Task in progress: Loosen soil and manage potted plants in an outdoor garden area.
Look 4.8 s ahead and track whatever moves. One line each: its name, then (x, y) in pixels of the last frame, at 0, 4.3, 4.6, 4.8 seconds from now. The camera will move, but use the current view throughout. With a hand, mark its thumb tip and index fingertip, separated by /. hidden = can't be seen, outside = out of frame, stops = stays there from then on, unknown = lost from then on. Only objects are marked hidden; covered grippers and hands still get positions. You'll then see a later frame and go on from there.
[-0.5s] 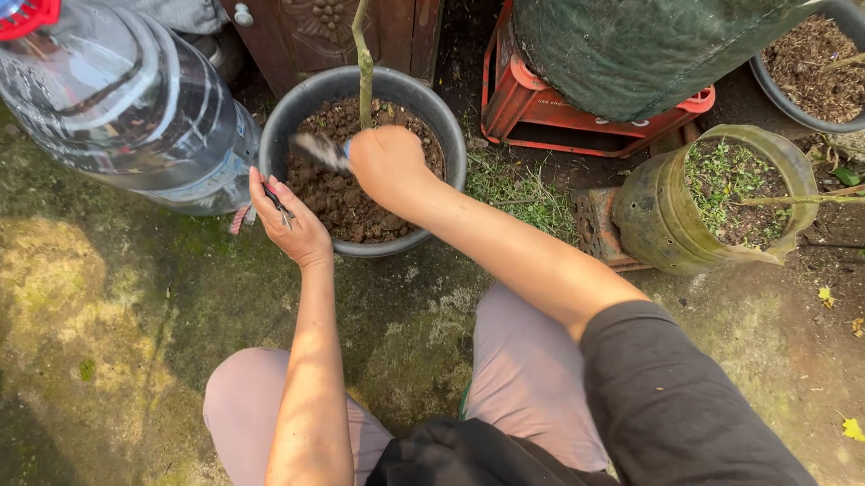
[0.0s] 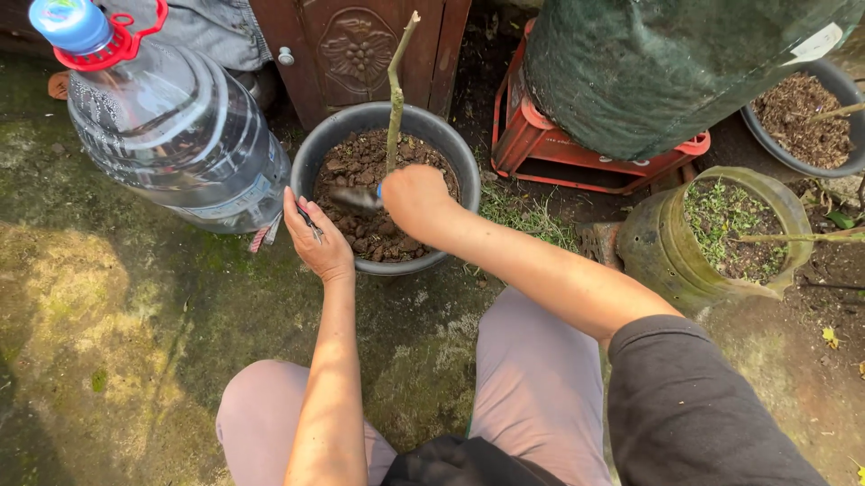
garden trowel with blue handle: (362, 197) hidden hidden (415, 150)
small scissors with red and black handles: (308, 220) hidden hidden (418, 170)

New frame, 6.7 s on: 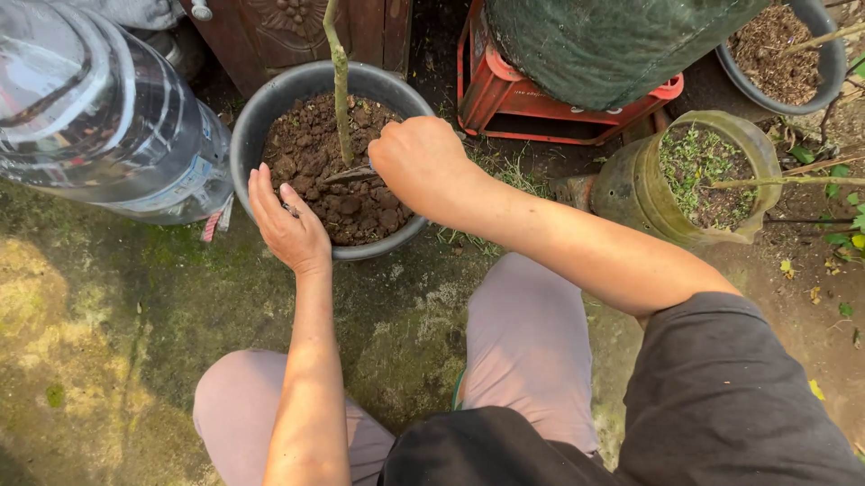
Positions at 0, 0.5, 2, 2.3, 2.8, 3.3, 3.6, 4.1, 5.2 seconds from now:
garden trowel with blue handle: (358, 173) (379, 205) (418, 117) (477, 128) (477, 128) hidden hidden hidden hidden
small scissors with red and black handles: (289, 208) (292, 200) (311, 199) hidden hidden hidden (830, 333) outside outside
left hand: (284, 181)/(261, 162) (288, 181)/(267, 160) (309, 177)/(290, 158) (355, 181)/(339, 164) unknown
right hand: (400, 176)/(399, 172) (419, 186)/(421, 187) (433, 148)/(430, 121) (438, 156)/(438, 158) (613, 247)/(599, 247) (744, 283)/(700, 270) outside/(849, 346) outside outside

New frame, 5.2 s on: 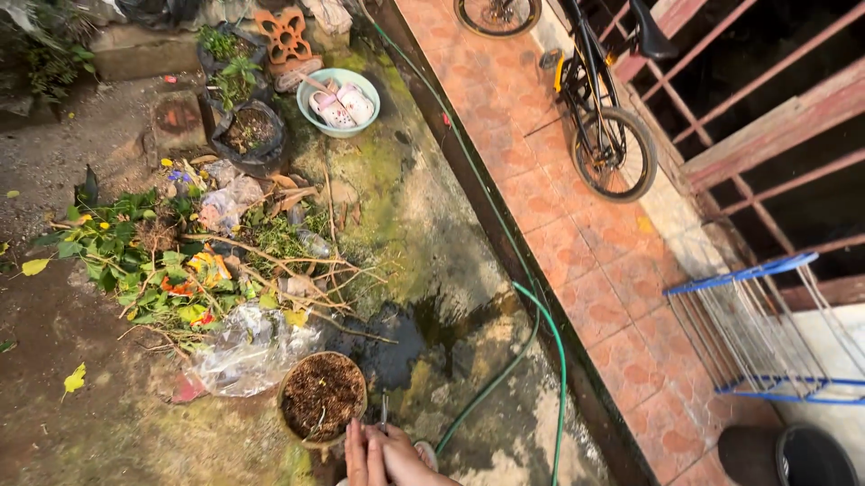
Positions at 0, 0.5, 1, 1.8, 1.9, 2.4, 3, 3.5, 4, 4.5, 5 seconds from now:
small scissors with red and black handles: (383, 416) (449, 411) (572, 256) (521, 200) (514, 184) (486, 93) (452, 19) outside (514, 46) (565, 104) (555, 188)
black grow bag with broad-leaved seedling: (239, 85) (239, 85) (239, 85) (239, 85) (239, 85) (239, 85) (239, 85) (437, 13) (521, 37) (589, 167) (605, 251)
left hand: (371, 439)/(353, 418) (391, 428)/(399, 425) (456, 337)/(450, 331) (483, 234)/(475, 233) (485, 190)/(477, 188) (430, 124)/(416, 123) (409, 63)/(394, 75) (417, 51)/(417, 66) (503, 95)/(500, 103) (570, 201)/(570, 209) (631, 283)/(634, 286)
right hand: (372, 425)/(363, 433) (437, 406)/(425, 413) (557, 252)/(545, 260) (508, 189)/(500, 195) (499, 173)/(493, 179) (477, 93)/(483, 97) (444, 30)/(456, 23) outside/(471, 4) (555, 25)/(563, 33) (560, 115)/(565, 117) (556, 202)/(558, 198)

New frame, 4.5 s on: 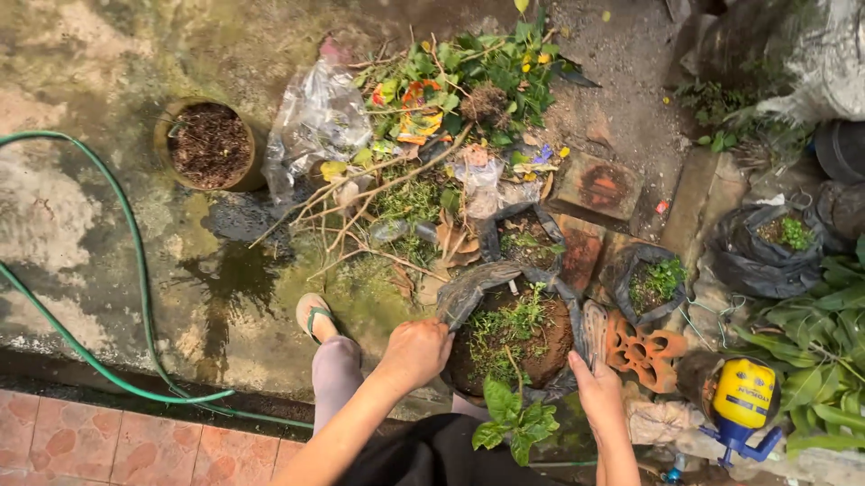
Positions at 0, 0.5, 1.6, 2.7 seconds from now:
small scissors with red and black handles: (591, 362) (474, 324) (12, 313) outside
black grow bag with broad-leaved seedling: (511, 337) (378, 365) outside outside
left hand: (452, 339)/(440, 342) (303, 417)/(298, 425) outside outside
right hand: (575, 354)/(571, 363) (451, 324)/(457, 332) outside/(23, 330) outside

